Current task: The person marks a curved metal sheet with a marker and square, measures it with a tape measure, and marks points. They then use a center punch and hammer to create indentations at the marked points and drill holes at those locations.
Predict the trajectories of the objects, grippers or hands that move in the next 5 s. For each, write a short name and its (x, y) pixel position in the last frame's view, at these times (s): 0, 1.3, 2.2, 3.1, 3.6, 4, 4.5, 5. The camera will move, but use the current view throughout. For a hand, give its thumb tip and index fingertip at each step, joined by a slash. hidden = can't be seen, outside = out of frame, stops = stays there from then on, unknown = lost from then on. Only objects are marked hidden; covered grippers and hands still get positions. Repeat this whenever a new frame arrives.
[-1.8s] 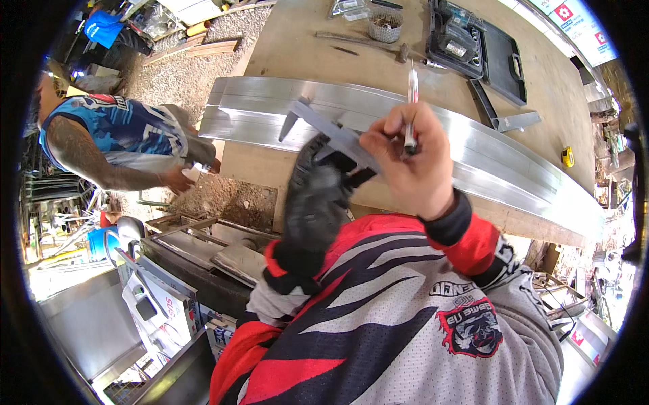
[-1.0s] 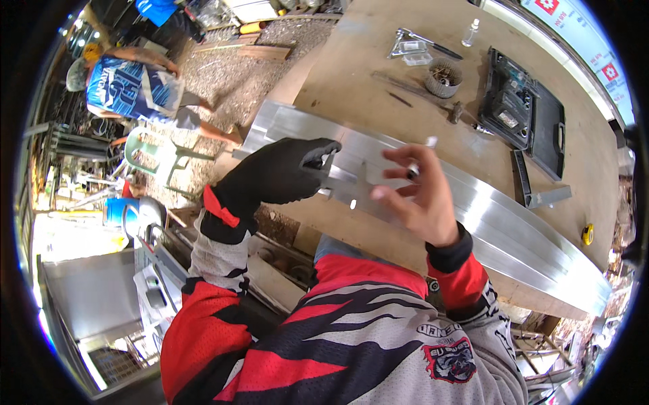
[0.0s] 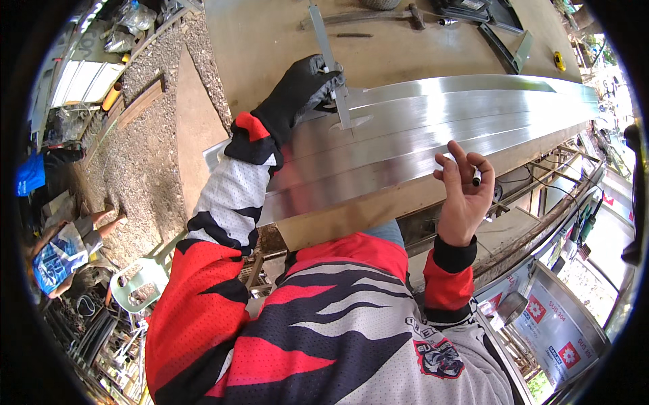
steel vernier caliper: (331, 66) (337, 79) (338, 85) (338, 89) (337, 87) (300, 76) (392, 51) (536, 55)
white marker pen: (476, 176) (428, 175) (399, 160) (389, 155) (397, 153) (473, 190) (535, 191) (565, 184)
left hand: (340, 74)/(339, 74) (349, 88)/(345, 81) (348, 89)/(340, 82) (346, 89)/(340, 84) (342, 90)/(338, 85) (292, 63)/(300, 51) (404, 52)/(408, 51) (545, 74)/(544, 71)
right hand: (450, 166)/(466, 156) (413, 180)/(421, 159) (388, 159)/(391, 150) (377, 155)/(381, 148) (384, 152)/(388, 144) (466, 190)/(465, 180) (538, 198)/(537, 189) (566, 187)/(564, 179)

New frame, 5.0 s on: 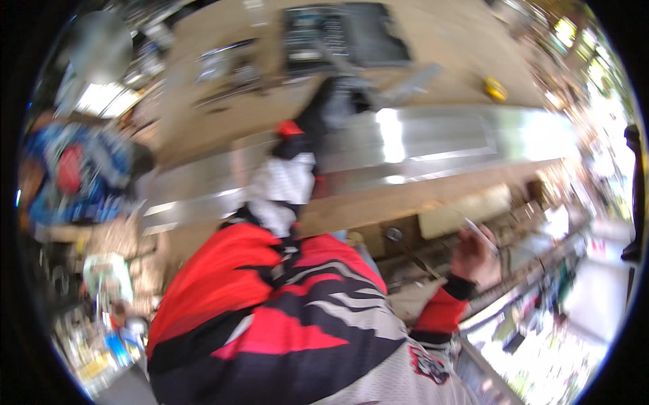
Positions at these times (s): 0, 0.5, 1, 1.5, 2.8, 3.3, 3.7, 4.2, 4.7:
steel vernier caliper: (345, 73) (414, 96) (411, 101) (408, 103) (409, 105) (407, 105) (408, 88) (231, 117) (260, 117)
white marker pen: (481, 235) (487, 216) (484, 188) (479, 175) (451, 148) (457, 146) (477, 150) (450, 94) (422, 92)
left hand: (367, 90)/(373, 87) (423, 111)/(424, 100) (418, 114)/(415, 106) (417, 116)/(410, 105) (414, 117)/(411, 104) (408, 117)/(410, 99) (417, 105)/(414, 94) (233, 111)/(233, 107) (245, 99)/(250, 102)
right hand: (480, 239)/(480, 229) (489, 218)/(487, 211) (487, 189)/(482, 186) (478, 174)/(474, 171) (444, 146)/(445, 143) (451, 144)/(451, 142) (472, 148)/(469, 144) (440, 102)/(441, 93) (418, 99)/(422, 90)

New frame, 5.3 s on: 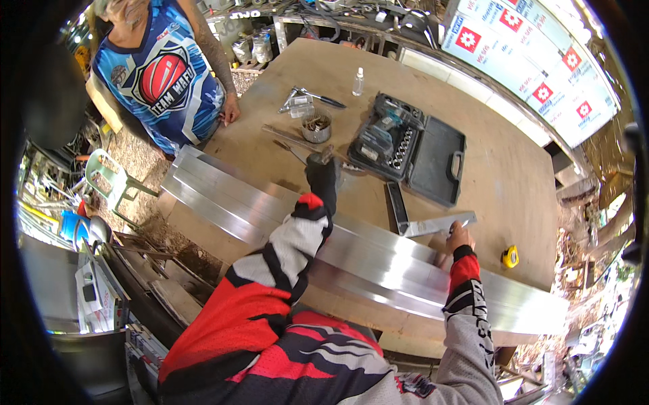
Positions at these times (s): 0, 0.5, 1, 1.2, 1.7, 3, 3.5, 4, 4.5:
white marker pen: (452, 229) (486, 302) (484, 349) (471, 359) (459, 337) (178, 155) (177, 160) (189, 166) (184, 154)
small clear marker cap: hidden (429, 282) (434, 306) (435, 307) (436, 332) hidden hidden hidden hidden
shorter rectangular steel tube: (327, 246) (327, 246) (327, 246) (327, 246) (327, 246) (327, 246) (327, 246) (327, 246) (298, 250)
left hand: (337, 153)/(331, 147) (421, 276)/(431, 266) (435, 306)/(440, 287) (433, 309)/(444, 285) (428, 330)/(448, 313) (186, 161)/(185, 160) (179, 163)/(176, 157) (187, 176)/(192, 163) (188, 158)/(183, 171)
right hand: (450, 238)/(453, 228) (480, 307)/(479, 287) (501, 348)/(474, 336) (486, 357)/(466, 344) (483, 332)/(460, 321) (353, 269)/(384, 230) (362, 290)/(370, 237) (357, 282)/(371, 224) (358, 270)/(360, 232)

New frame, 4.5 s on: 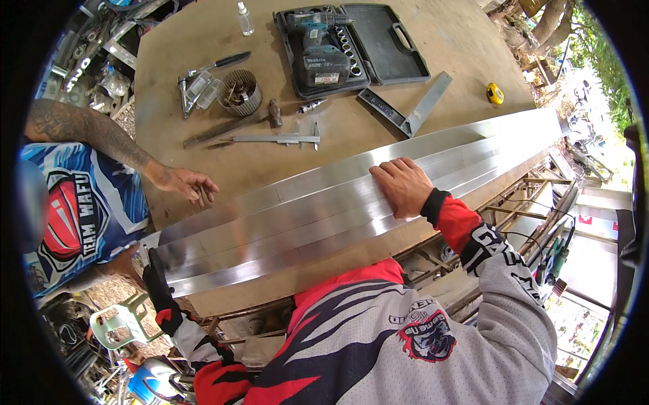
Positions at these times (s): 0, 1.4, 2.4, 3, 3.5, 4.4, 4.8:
white marker pen: (145, 253) (105, 216) (234, 333) (257, 334) (278, 334) (351, 251) (176, 290)
shorter rectangular steel tube: (304, 215) (245, 72) hidden outside stops
yellow tape measure: (495, 94) (495, 94) (495, 94) (495, 94) (495, 94) (378, 213) (356, 228)
left hand: (152, 252)/(160, 265) (112, 218)/(113, 212) (236, 327)/(239, 327) (241, 278)/(241, 277) (287, 335)/(285, 331) (371, 263)/(358, 241) (197, 294)/(190, 288)
right hand: (395, 204)/(372, 170) (365, 30)/outside (328, 236)/(317, 225) (349, 209)/(339, 188) (485, 90)/(494, 77) (382, 266)/(360, 231) (335, 274)/(311, 251)

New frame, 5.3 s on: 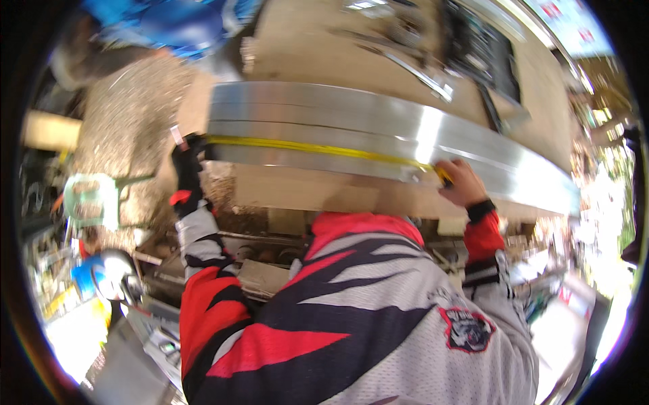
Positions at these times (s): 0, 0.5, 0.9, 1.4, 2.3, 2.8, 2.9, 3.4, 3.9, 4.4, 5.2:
white marker pen: (178, 138) (187, 140) (191, 135) (189, 135) (183, 133) (177, 129) (176, 133) (179, 140) (204, 138) (200, 140) (191, 148)
yellow tape measure: (444, 177) (444, 172) (439, 170) (441, 168) (445, 175) (446, 174) (446, 174) (445, 172) (444, 170) (432, 168) (426, 175)
left hand: (202, 140)/(196, 135) (203, 140)/(199, 135) (209, 135)/(203, 138) (208, 133)/(203, 136) (200, 133)/(196, 137) (193, 130)/(190, 129) (194, 133)/(191, 131) (197, 140)/(194, 136) (217, 136)/(215, 139) (210, 136)/(210, 140) (201, 137)/(198, 138)
right hand: (443, 187)/(438, 164) (444, 184)/(437, 160) (441, 179)/(438, 158) (443, 177)/(437, 156) (449, 182)/(440, 162) (453, 182)/(440, 164) (453, 182)/(440, 164) (452, 180)/(442, 167) (449, 179)/(440, 164) (434, 175)/(426, 166) (438, 191)/(430, 165)

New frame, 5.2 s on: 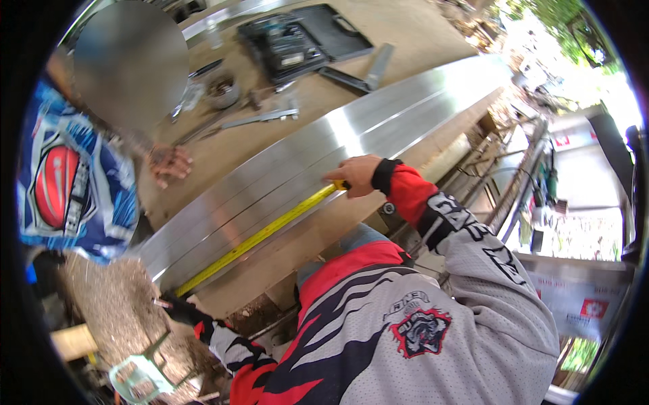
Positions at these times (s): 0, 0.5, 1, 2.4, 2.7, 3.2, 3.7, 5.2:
white marker pen: (163, 303) (165, 321) (277, 303) (428, 240) (425, 233) (421, 217) (414, 194) (419, 189)
yellow tape measure: (342, 184) (383, 150) (447, 104) (477, 92) (478, 91) (479, 89) (478, 88) (479, 80)
left hand: (163, 291)/(164, 292) (165, 307)/(161, 316) (282, 289)/(282, 296) (426, 229)/(428, 237) (425, 224)/(428, 231) (425, 213)/(430, 220) (421, 189)/(422, 196) (456, 213)/(448, 219)
right hand: (348, 197)/(325, 182) (389, 163)/(370, 150) (454, 115)/(437, 106) (482, 95)/(471, 91) (482, 94)/(472, 92) (483, 93)/(472, 89) (481, 94)/(473, 86) (480, 85)/(472, 79)

